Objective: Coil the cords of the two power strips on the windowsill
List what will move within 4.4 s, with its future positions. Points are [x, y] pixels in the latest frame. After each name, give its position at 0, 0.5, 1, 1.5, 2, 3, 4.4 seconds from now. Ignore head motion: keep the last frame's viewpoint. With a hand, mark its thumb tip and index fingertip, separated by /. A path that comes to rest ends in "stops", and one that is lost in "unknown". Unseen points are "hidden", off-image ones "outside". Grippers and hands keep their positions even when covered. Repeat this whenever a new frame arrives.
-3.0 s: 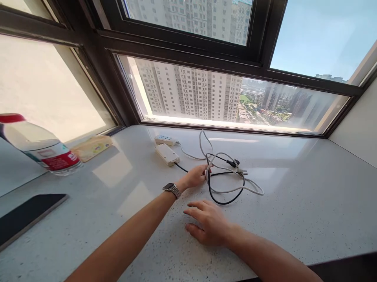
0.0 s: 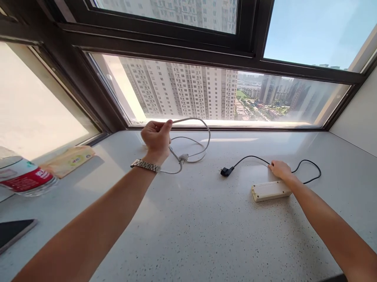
cream power strip with black cord: [272, 190] [280, 189] [279, 188] [280, 190] [281, 163] [282, 152] [274, 157]
left hand: [175, 123]/[167, 129] [196, 160]/[190, 164] [181, 159]/[180, 159] [189, 174]/[203, 174] [208, 183]/[209, 189] [187, 173]/[187, 176] [188, 175]/[190, 177]
right hand: [270, 165]/[273, 167] [315, 169]/[316, 172] [286, 144]/[280, 139] [228, 211]/[226, 214] [266, 179]/[277, 166] [267, 178]/[270, 188] [216, 194]/[226, 196]

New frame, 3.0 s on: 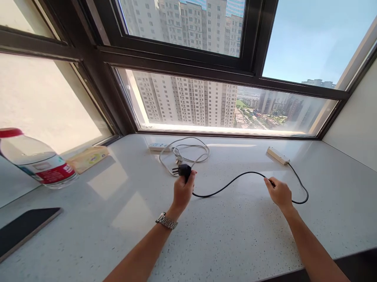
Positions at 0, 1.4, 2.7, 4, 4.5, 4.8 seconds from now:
cream power strip with black cord: [278, 156] [271, 160] [263, 175] [245, 183] [234, 184] [232, 184]
left hand: [194, 172]/[194, 175] [197, 173]/[197, 176] [187, 170]/[191, 178] [207, 189]/[199, 197] [225, 212]/[226, 212] [227, 210]/[228, 212]
right hand: [265, 180]/[268, 190] [219, 193]/[227, 196] [242, 172]/[246, 184] [227, 199]/[240, 207] [233, 194]/[221, 197] [239, 207]/[221, 195]

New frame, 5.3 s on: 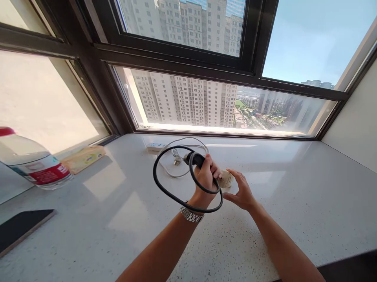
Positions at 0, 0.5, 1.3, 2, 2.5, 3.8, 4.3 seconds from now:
cream power strip with black cord: [224, 180] [228, 198] [234, 186] [234, 190] [238, 193] [240, 192] [290, 181]
left hand: [210, 153]/[209, 168] [206, 157]/[204, 164] [211, 174]/[214, 172] [223, 172]/[221, 174] [227, 173]/[224, 181] [221, 175]/[214, 183] [216, 173]/[213, 181]
right hand: [220, 197]/[225, 172] [226, 194]/[220, 187] [242, 175]/[245, 182] [232, 181]/[235, 168] [223, 199]/[226, 184] [228, 202]/[229, 187] [276, 173]/[282, 170]

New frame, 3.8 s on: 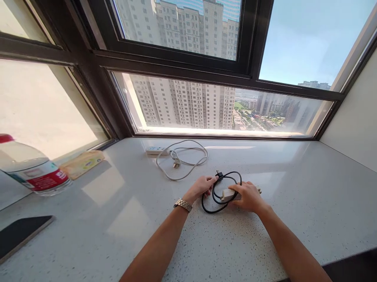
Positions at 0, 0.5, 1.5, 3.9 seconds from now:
cream power strip with black cord: [240, 193] [290, 182] [327, 192] [326, 190]
left hand: [221, 176]/[215, 185] [216, 174]/[213, 182] [204, 174]/[201, 170] [57, 184]/[124, 177]
right hand: [229, 204]/[229, 188] [276, 173]/[282, 171] [306, 178]/[309, 176] [246, 175]/[248, 181]

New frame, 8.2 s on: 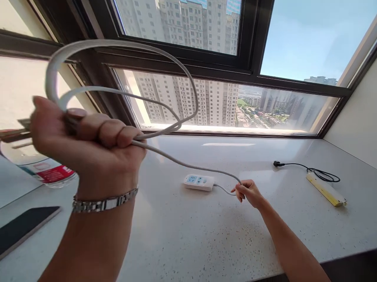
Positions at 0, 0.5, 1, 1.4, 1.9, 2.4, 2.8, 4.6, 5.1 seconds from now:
white power strip with gray cord: [199, 183] [227, 240] [224, 241] [227, 256] [227, 255] [255, 203] [274, 191] [296, 193] [296, 193]
left hand: [61, 114]/[96, 130] [201, 176]/[190, 185] [242, 207]/[230, 209] [237, 200]/[236, 199] [219, 188]/[232, 187] [208, 176]/[209, 181] [210, 179]/[210, 183] [223, 185]/[220, 188] [223, 188]/[221, 189]
right hand: [234, 188]/[240, 200] [237, 174]/[238, 184] [244, 172]/[236, 176] [233, 190]/[221, 191] [222, 194]/[221, 185] [272, 155]/[266, 158] [237, 178]/[241, 178] unknown

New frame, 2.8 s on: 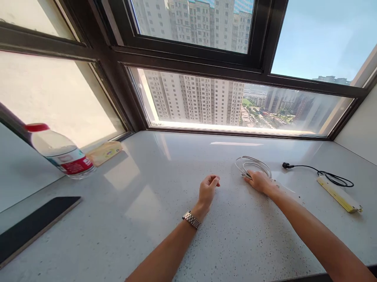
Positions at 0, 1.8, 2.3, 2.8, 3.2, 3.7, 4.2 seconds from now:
white power strip with gray cord: [282, 192] [309, 195] [309, 195] [309, 195] [309, 195] [320, 195] [320, 193]
left hand: [219, 176]/[219, 180] [231, 183]/[228, 186] [232, 185]/[229, 187] [233, 187]/[230, 189] [232, 188]/[229, 190] [232, 190]/[230, 192] [233, 191]/[231, 192]

